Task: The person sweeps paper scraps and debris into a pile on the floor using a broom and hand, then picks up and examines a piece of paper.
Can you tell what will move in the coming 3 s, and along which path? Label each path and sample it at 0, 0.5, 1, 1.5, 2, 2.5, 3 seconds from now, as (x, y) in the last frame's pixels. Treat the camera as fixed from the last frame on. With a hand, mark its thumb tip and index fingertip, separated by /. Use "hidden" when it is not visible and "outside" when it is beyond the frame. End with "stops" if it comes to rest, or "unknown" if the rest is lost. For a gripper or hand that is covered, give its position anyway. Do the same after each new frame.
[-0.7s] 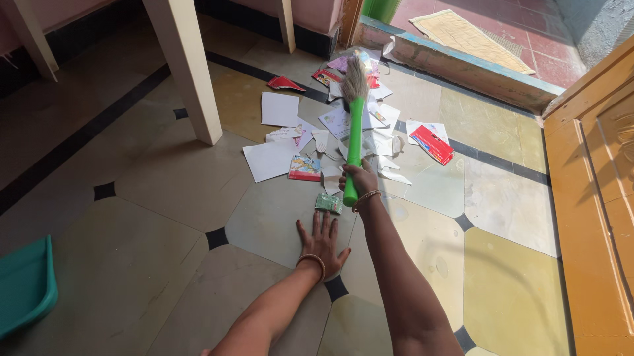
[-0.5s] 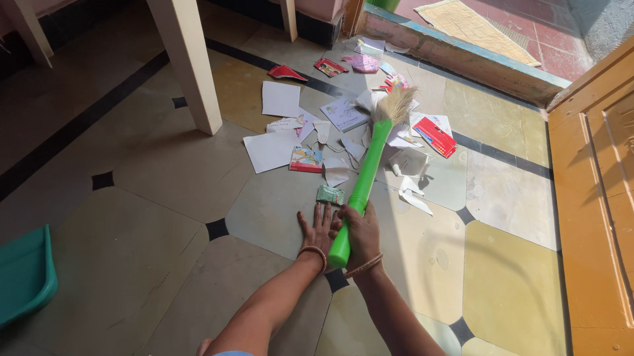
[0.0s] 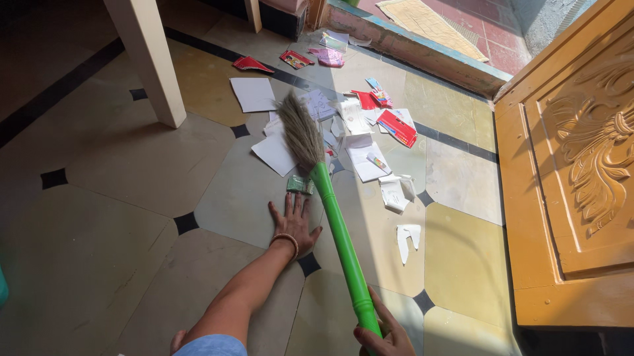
green-handled grass broom: (333, 213) (417, 220) (388, 186) (407, 185) (446, 192) (468, 223) (470, 199)
right hand: (358, 333)/(369, 289) (393, 296)/(423, 268) (388, 257)/(406, 228) (410, 252)/(427, 226) (429, 244)/(448, 228) (451, 287)/(478, 266) (452, 261)/(475, 239)

